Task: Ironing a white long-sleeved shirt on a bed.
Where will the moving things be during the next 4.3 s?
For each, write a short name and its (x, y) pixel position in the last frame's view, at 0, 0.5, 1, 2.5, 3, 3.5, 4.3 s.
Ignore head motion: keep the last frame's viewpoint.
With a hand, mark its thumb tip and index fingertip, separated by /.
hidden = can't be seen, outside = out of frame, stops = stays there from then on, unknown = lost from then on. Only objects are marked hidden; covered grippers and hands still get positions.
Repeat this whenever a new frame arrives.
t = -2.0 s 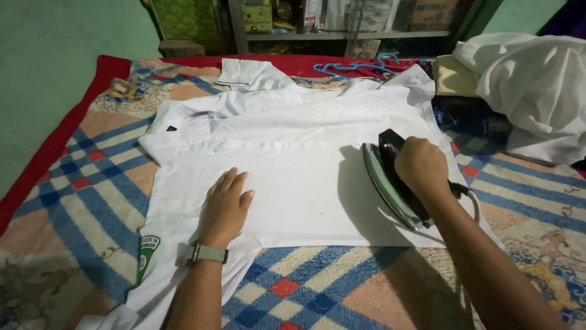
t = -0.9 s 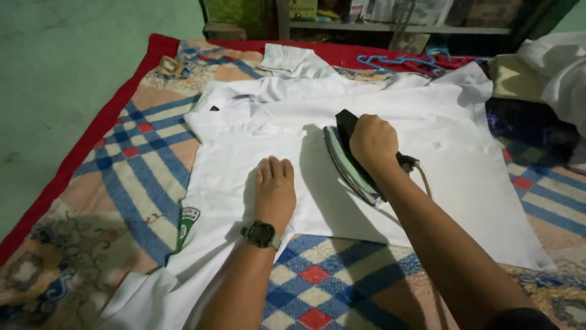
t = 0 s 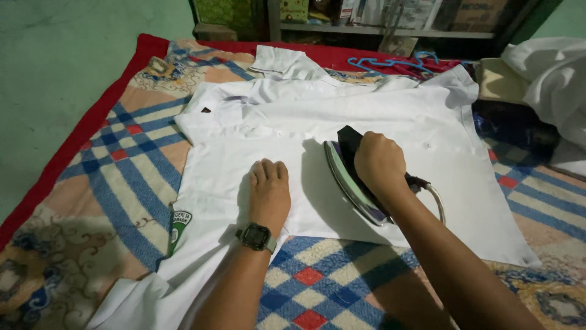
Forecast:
black corded clothes iron: (362, 178) (357, 171) (355, 187) (322, 164) (385, 186) (414, 183) (303, 156)
left hand: (279, 180)/(275, 163) (279, 180)/(277, 164) (284, 181)/(276, 164) (270, 182)/(263, 164) (271, 183)/(263, 164) (271, 183)/(263, 164) (252, 184)/(238, 171)
right hand: (364, 150)/(368, 155) (363, 143)/(365, 147) (355, 161)/(362, 162) (324, 137)/(326, 140) (387, 156)/(392, 157) (416, 160)/(419, 157) (302, 135)/(303, 132)

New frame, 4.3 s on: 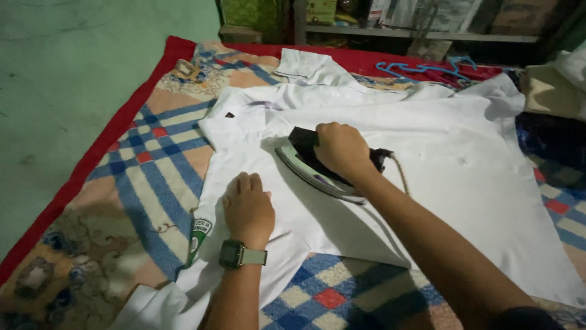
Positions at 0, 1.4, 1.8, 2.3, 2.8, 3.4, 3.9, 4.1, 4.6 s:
black corded clothes iron: (322, 167) (303, 175) (292, 164) (277, 164) (256, 164) (248, 171) (221, 173) (237, 180) (246, 188)
left hand: (268, 193)/(255, 178) (253, 191)/(244, 187) (244, 188)/(240, 186) (233, 222)/(220, 199) (233, 218)/(215, 199) (220, 250)/(205, 220) (216, 245)/(202, 221) (215, 246)/(201, 223) (210, 247)/(198, 226)
right hand: (322, 145)/(323, 142) (301, 150)/(307, 150) (288, 141)/(294, 139) (273, 143)/(277, 139) (248, 145)/(253, 141) (239, 151)/(243, 147) (211, 158)/(214, 152) (230, 162)/(234, 156) (241, 176)/(241, 166)

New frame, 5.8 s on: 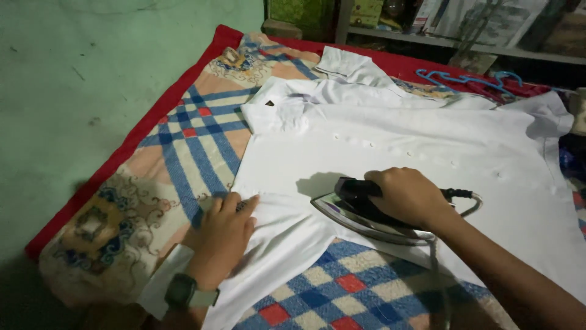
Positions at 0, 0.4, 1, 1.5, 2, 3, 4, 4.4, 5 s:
black corded clothes iron: (375, 213) (320, 194) (373, 226) (372, 226) (292, 175) (360, 191) (367, 193) (383, 199) (371, 173)
left hand: (253, 219)/(255, 194) (246, 195)/(245, 191) (241, 189)/(239, 190) (239, 188)/(236, 184) (231, 184)/(222, 171) (247, 192)/(247, 189) (257, 191)/(255, 178) (270, 197)/(267, 187) (268, 197)/(266, 197)
right hand: (371, 197)/(372, 188) (316, 174)/(320, 170) (364, 205)/(369, 201) (368, 209)/(371, 201) (290, 156)/(291, 153) (359, 162)/(368, 164) (368, 163)/(375, 167) (384, 168)/(393, 173) (379, 147)/(380, 150)

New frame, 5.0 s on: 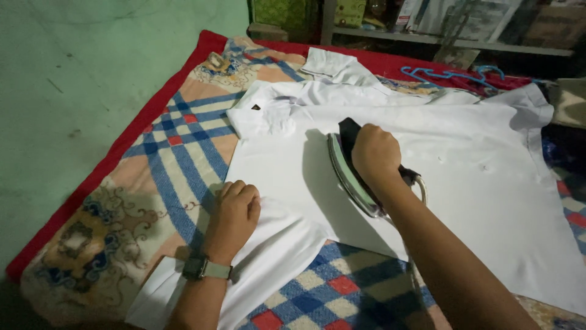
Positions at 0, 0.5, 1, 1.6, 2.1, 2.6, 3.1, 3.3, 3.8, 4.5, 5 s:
black corded clothes iron: (360, 170) (407, 214) (400, 181) (422, 219) (383, 230) (428, 238) (549, 255) (567, 255) (564, 230) (575, 199) outside
left hand: (258, 200)/(256, 200) (258, 200)/(254, 203) (258, 201)/(255, 203) (260, 203)/(258, 203) (261, 200)/(257, 201) (263, 201)/(261, 190) (268, 204)/(272, 187) (280, 212)/(287, 182) (391, 252)/(405, 218) (429, 184)/(434, 166) (466, 177)/(463, 166)
right hand: (367, 144)/(368, 147) (405, 179)/(418, 185) (408, 154)/(409, 158) (423, 187)/(434, 190) (382, 215)/(382, 205) (426, 221)/(431, 210) (554, 225)/(566, 224) (576, 215)/outside (585, 195)/outside outside outside

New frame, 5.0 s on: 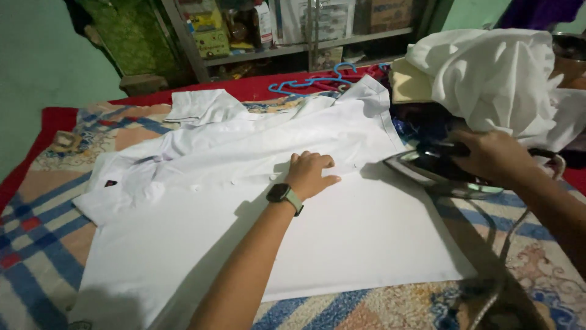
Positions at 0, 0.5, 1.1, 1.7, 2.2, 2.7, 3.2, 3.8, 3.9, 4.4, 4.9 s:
black corded clothes iron: (446, 170) (445, 160) (302, 201) (219, 198) (185, 198) (139, 202) (158, 201) (209, 214) (200, 215) (127, 215) (156, 221)
white long-sleeved shirt with green patch: (261, 194) (267, 213) (267, 195) (263, 194) (265, 193) (253, 194) (258, 194) (244, 200) (242, 201) (248, 196) (247, 199)
left hand: (335, 179)/(330, 168) (314, 322)/(332, 322) (121, 209)/(118, 197) (87, 209)/(89, 203) (72, 206)/(80, 219) (76, 233)/(57, 193) (81, 217)/(81, 231) (58, 225)/(54, 201) (55, 225)/(51, 197) (56, 234)/(66, 213) (46, 239)/(62, 227)
right hand: (456, 161)/(451, 138) (444, 140)/(442, 123) (294, 180)/(298, 174) (212, 179)/(219, 175) (177, 180)/(184, 173) (134, 184)/(139, 178) (151, 182)/(158, 177) (202, 198)/(207, 189) (194, 199)/(200, 191) (123, 197)/(128, 190) (146, 204)/(154, 196)

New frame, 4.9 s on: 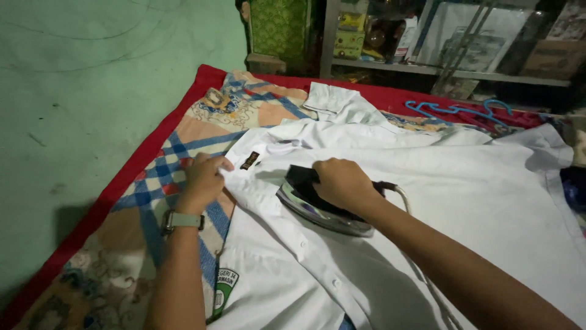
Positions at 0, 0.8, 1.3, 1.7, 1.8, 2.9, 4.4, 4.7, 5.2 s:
black corded clothes iron: (326, 203) (327, 210) (294, 198) (339, 219) (339, 222) (301, 237) (372, 295) (373, 295) (426, 313)
white long-sleeved shirt with green patch: (385, 209) (388, 209) (388, 210) (387, 208) (388, 209) (402, 239) (401, 248) (406, 249) (415, 251)
left hand: (219, 179)/(232, 174) (241, 173)/(225, 183) (233, 173)/(231, 162) (233, 172)/(232, 164) (233, 171)/(232, 164) (296, 174)/(291, 170) (397, 303)/(391, 280) (400, 306)/(395, 283) (458, 324)/(446, 301)
right hand: (317, 182)/(322, 178) (321, 192)/(324, 187) (288, 181)/(292, 176) (328, 206)/(332, 200) (327, 210)/(332, 203) (466, 304)/(464, 289) outside outside outside

